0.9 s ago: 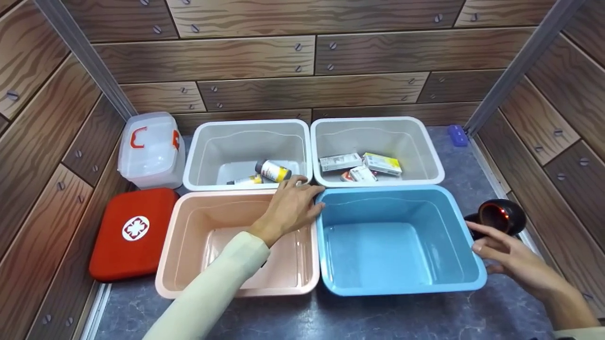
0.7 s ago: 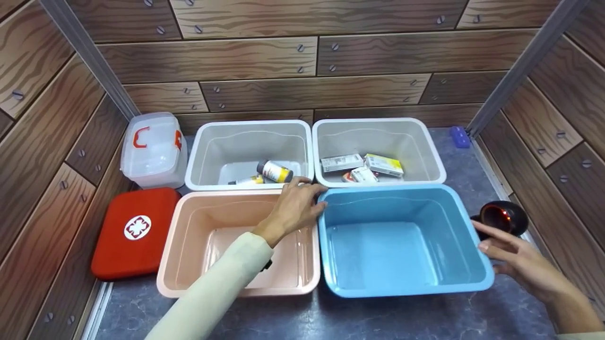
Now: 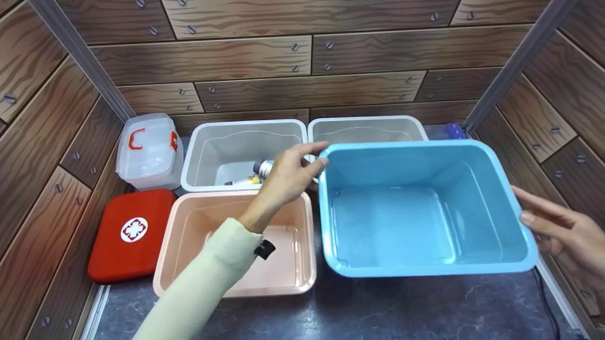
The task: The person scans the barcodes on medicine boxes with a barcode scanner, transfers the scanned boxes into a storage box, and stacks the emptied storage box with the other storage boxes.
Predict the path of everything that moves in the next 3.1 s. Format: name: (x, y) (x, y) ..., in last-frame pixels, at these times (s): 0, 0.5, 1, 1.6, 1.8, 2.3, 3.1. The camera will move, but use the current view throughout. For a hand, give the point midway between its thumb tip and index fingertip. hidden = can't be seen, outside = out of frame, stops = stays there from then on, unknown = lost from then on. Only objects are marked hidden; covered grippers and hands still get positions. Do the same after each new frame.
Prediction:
blue plastic storage box: (421, 209) (380, 191) (295, 200) (225, 217) (216, 222) (229, 235) hidden
left hand: (335, 157) (295, 137) (224, 145) (165, 162) (157, 169) (176, 189) unknown
right hand: (517, 205) (491, 188) (409, 193) (338, 212) (326, 217) (321, 230) unknown

